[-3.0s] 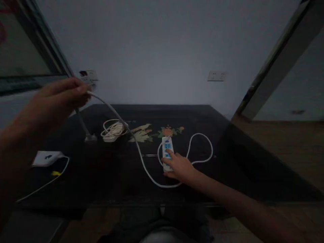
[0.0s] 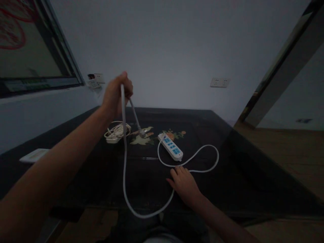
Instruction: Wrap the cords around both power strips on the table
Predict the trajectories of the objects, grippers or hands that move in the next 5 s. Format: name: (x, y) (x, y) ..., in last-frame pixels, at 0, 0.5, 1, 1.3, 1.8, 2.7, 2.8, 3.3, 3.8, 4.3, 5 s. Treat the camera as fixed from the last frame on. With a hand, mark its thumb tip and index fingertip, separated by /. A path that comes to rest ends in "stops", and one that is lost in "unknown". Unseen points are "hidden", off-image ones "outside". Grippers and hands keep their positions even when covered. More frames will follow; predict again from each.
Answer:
white power strip with blue sockets and cord: (171, 147) (171, 145) (173, 145) (172, 145) (171, 145) (169, 139) (166, 135) (151, 123) (145, 121) (148, 128) (148, 127)
left hand: (123, 66)/(117, 83) (155, 100)/(152, 107) (154, 115)/(148, 120) (143, 128)/(140, 132) (146, 124)/(146, 119) (164, 130)/(162, 128) (164, 129)/(161, 124) (154, 111)/(155, 105) (147, 107)/(147, 102) (149, 110)/(150, 107) (150, 115)/(147, 112)
right hand: (169, 179)/(171, 174) (156, 175)/(157, 171) (157, 175)/(158, 171) (157, 175)/(158, 172) (160, 174)/(158, 178) (159, 151)/(158, 145) (161, 149)/(157, 142) (201, 114)/(193, 111) (196, 118)/(189, 120) (160, 149)/(153, 143) (156, 143)/(156, 143)

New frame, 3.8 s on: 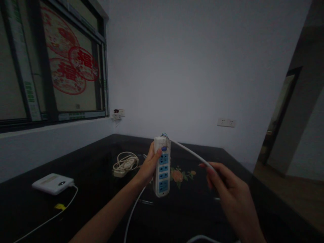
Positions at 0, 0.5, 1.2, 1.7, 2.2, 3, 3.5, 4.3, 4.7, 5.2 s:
white power strip with blue sockets and cord: (163, 167) (163, 172) (163, 171) (168, 163) (173, 186) (180, 178) (197, 164) (185, 202) (195, 178) (198, 179)
left hand: (162, 149)/(161, 143) (163, 151)/(163, 147) (164, 157)/(160, 152) (177, 173)/(171, 165) (171, 199)/(176, 186) (177, 190)/(183, 171) (168, 176)/(171, 187) (180, 185)/(175, 179) (187, 174)/(185, 175) (189, 197)/(190, 201)
right hand: (206, 167)/(200, 167) (170, 196)/(163, 186) (167, 186)/(166, 186) (169, 187)/(170, 175) (184, 196)/(181, 176) (184, 188)/(186, 179) (197, 167)/(197, 170) (189, 215)/(194, 206) (197, 187)/(204, 184) (197, 184)/(202, 185)

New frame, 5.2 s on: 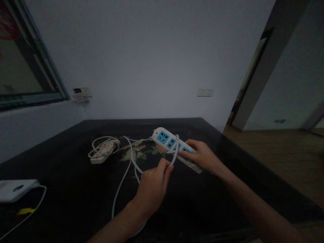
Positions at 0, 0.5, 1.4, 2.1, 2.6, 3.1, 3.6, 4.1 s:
white power strip with blue sockets and cord: (177, 148) (174, 172) (169, 194) (177, 159) (174, 153) (179, 157) (178, 166) (175, 200)
left hand: (169, 166)/(171, 169) (161, 186)/(160, 188) unknown
right hand: (177, 153)/(182, 153) (179, 175)/(169, 176) (183, 211)/(168, 199) (184, 167)/(192, 161) (176, 156)/(180, 158) (185, 165)/(178, 162) (182, 180)/(173, 170) (204, 232)/(171, 204)

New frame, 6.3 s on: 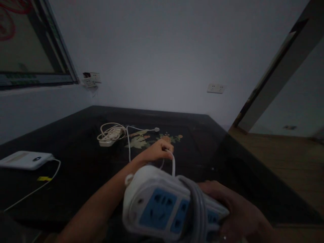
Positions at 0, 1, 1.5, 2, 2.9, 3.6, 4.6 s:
white power strip with blue sockets and cord: (180, 211) (188, 157) (192, 163) (180, 219) (186, 154) (188, 159) (185, 161)
left hand: (177, 159)/(164, 158) (174, 169)/(171, 180) (166, 169)/(160, 181) (173, 178)/(164, 173) (178, 168)/(180, 169) (173, 170)/(169, 183) (159, 163)/(154, 176)
right hand: outside/(188, 218) (192, 169)/(187, 167) (209, 171)/(192, 176) outside/(189, 228) (189, 169)/(191, 166) (198, 162)/(186, 169) (194, 164)/(182, 169)

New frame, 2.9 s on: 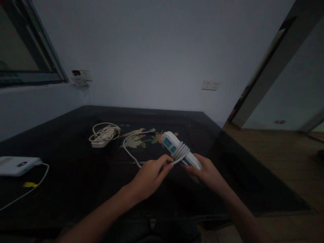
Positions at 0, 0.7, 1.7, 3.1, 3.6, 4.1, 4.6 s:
white power strip with blue sockets and cord: (180, 152) (182, 157) (178, 159) (154, 205) (170, 176) (169, 170) (173, 156)
left hand: (172, 166)/(174, 167) (167, 168)/(164, 182) (153, 163)/(148, 175) unknown
right hand: (184, 166)/(186, 163) (192, 159)/(180, 167) (187, 162)/(175, 168) (180, 235)/(158, 201) (178, 189)/(174, 178) (175, 182)/(176, 173) (183, 165)/(184, 159)

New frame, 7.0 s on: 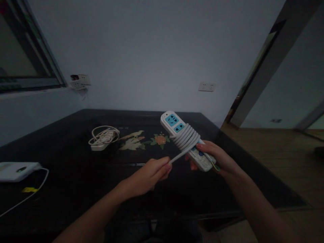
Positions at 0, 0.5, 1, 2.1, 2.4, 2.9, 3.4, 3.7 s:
white power strip with blue sockets and cord: (187, 140) (180, 148) (164, 198) (167, 150) (166, 151) (164, 154) (164, 167) (159, 168)
left hand: (172, 165)/(166, 177) (168, 175)/(164, 185) unknown
right hand: (194, 146)/(188, 150) (192, 155)/(182, 161) (195, 225)/(175, 193) (174, 155)/(176, 153) (174, 152)/(174, 154) (174, 154)/(170, 157) (165, 155)/(166, 162) (166, 136)/(167, 148)

